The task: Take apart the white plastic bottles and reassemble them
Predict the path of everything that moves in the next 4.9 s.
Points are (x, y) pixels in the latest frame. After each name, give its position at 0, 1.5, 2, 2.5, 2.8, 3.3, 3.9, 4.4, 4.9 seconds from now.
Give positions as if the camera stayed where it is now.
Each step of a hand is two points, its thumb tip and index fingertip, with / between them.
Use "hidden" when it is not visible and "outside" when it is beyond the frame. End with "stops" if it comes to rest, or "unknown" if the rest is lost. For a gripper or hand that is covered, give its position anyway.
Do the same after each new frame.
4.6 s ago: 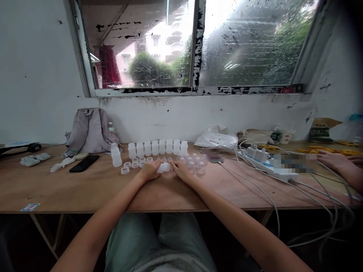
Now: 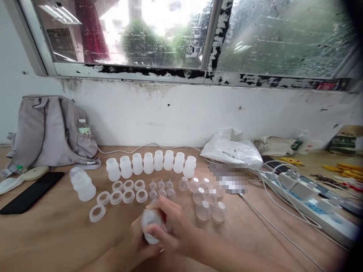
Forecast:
screw ring with clear nipple: (151, 221) (97, 166) stops
white screw ring: (98, 213) (98, 213) (98, 213) (130, 216) (161, 222) (164, 228) (177, 222) (178, 221) (172, 228)
clear silicone nipple: hidden (164, 204) (164, 204) (160, 222) (161, 219) (162, 219) (174, 217) (171, 212) (163, 214)
clear dome cap: (151, 217) (95, 162) stops
right hand: (149, 229)/(150, 217) (168, 213)/(167, 217) (170, 216)/(162, 206) (173, 224)/(162, 228) (177, 211)/(172, 213) (178, 226)/(166, 214) (176, 216)/(178, 215) (175, 215)/(173, 208) (171, 221)/(167, 214)

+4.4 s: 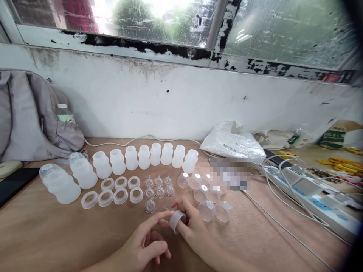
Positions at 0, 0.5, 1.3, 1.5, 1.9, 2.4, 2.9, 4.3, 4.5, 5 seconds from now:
white plastic bottle body: (102, 165) (102, 165) (102, 165) (102, 165) (96, 171) (148, 223) (152, 229) (149, 235) (150, 236) (155, 244)
white screw ring: (177, 222) (171, 230) (161, 224) (165, 216) (166, 215) (168, 217) (165, 224) (164, 228) (166, 230) (171, 238)
clear silicone nipple: (171, 216) (162, 220) (164, 229) (167, 221) (171, 219) (177, 224) (171, 228) (173, 231) (175, 234) (181, 242)
left hand: (168, 244)/(173, 215) (162, 224)/(162, 220) (150, 213)/(147, 198) (117, 178)/(102, 160) (106, 175)/(105, 172) (159, 247)/(154, 211) (155, 240)/(156, 216) (157, 248)/(157, 221) (157, 249)/(159, 221) (160, 260)/(165, 229)
right hand: (176, 219)/(173, 211) (171, 226)/(166, 218) (167, 242)/(164, 221) (169, 235)/(167, 215) (174, 234)/(170, 211) (174, 237)/(170, 208) (171, 243)/(167, 220) (178, 224)/(191, 243) (174, 250)/(169, 223) (171, 263)/(168, 235)

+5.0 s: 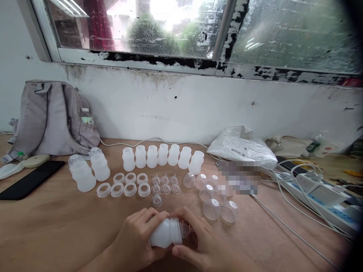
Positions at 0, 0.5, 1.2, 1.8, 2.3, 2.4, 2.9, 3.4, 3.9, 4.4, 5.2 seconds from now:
white plastic bottle body: (161, 233) (163, 234) (160, 226) (157, 219) (157, 223) (157, 223) (164, 219) (167, 229) (116, 161) (112, 162) (112, 162)
white screw ring: (176, 230) (177, 230) (176, 221) (170, 214) (171, 219) (171, 219) (166, 205) (167, 206) (115, 147) (111, 150) (111, 150)
white screw ring: (117, 190) (117, 190) (117, 190) (117, 190) (117, 190) (117, 190) (117, 190) (117, 190) (117, 190) (117, 190) (133, 195)
clear silicone nipple: (185, 230) (186, 230) (185, 219) (178, 211) (178, 217) (178, 217) (167, 197) (168, 201) (114, 141) (112, 143) (110, 145)
clear silicone nipple: (157, 200) (157, 200) (157, 200) (157, 200) (157, 200) (157, 200) (157, 200) (157, 200) (157, 200) (157, 200) (156, 211)
clear dome cap: (211, 210) (211, 210) (211, 210) (184, 207) (179, 217) (178, 218) (167, 197) (168, 200) (114, 142) (110, 146) (110, 146)
left hand: (165, 245)/(170, 218) (168, 244)/(172, 218) (172, 239)/(171, 211) (164, 228)/(164, 205) (164, 232)/(165, 210) (164, 232)/(164, 210) (167, 230)/(169, 204) (167, 208)/(168, 189) (120, 143)/(113, 139) (116, 145)/(111, 140) (137, 202)/(137, 196)
right hand: (175, 246)/(173, 223) (174, 235)/(178, 234) (205, 202)/(209, 197) (192, 202)/(194, 206) (183, 214)/(187, 218) (182, 216)/(186, 217) (183, 216)/(174, 200) (183, 207)/(175, 201) (184, 207)/(177, 201) (183, 206)/(176, 202) (163, 225)/(156, 217)

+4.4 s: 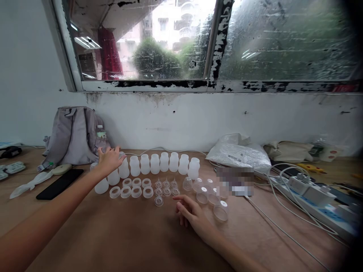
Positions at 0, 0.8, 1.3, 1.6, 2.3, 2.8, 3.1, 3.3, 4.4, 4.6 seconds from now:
white plastic bottle body: (134, 165) (134, 165) (134, 165) (134, 165) (134, 165) (134, 165) (134, 165) (134, 165) (157, 206) (154, 207)
white screw ring: (126, 192) (139, 195) (158, 208) (158, 210) (171, 208) (175, 211) (176, 206) (178, 204) (167, 201) (165, 202)
clear silicone nipple: (159, 201) (158, 209) (158, 209) (158, 209) (171, 207) (174, 209) (176, 201) (182, 200) (173, 200) (171, 202)
left hand: (125, 155)/(121, 151) (142, 200)/(142, 195) (165, 217)/(161, 203) (164, 211)/(160, 203) (169, 217)/(172, 204) (163, 233)/(175, 203) (163, 206)/(168, 188) (142, 171)/(139, 159) (159, 212)/(162, 195) (158, 211)/(160, 198)
right hand: (178, 203)/(173, 201) (162, 217)/(157, 212) (173, 197)/(170, 201) (174, 200)/(171, 201) (174, 206)/(173, 203) (180, 208)/(179, 206) (181, 205)/(180, 204) (182, 203)/(178, 194) (173, 202)/(177, 198) (171, 204)/(174, 201)

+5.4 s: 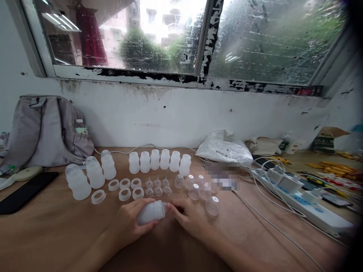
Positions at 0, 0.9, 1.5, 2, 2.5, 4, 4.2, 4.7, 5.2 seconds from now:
white plastic bottle body: (147, 214) (151, 214) (148, 208) (151, 213) (155, 227) (152, 217) (149, 213) (123, 164) (122, 166)
white screw ring: (160, 209) (162, 207) (159, 202) (162, 207) (169, 222) (151, 201) (146, 195) (121, 154) (120, 157)
clear silicone nipple: (167, 208) (168, 206) (166, 198) (170, 203) (176, 219) (151, 193) (145, 186) (120, 148) hidden
clear dome cap: (179, 181) (179, 181) (174, 177) (169, 204) (176, 219) (151, 194) (146, 188) (120, 149) hidden
left hand: (155, 221)/(156, 202) (158, 225)/(157, 202) (156, 218)/(154, 198) (157, 224)/(160, 202) (164, 243)/(167, 217) (150, 200)/(147, 178) (149, 188)/(148, 179) (124, 150)/(120, 147) (126, 151)/(123, 144)
right hand: (166, 206)/(173, 215) (163, 210)/(163, 204) (180, 179)/(175, 175) (178, 205)/(172, 196) (176, 212)/(174, 215) (178, 191)/(175, 191) stops

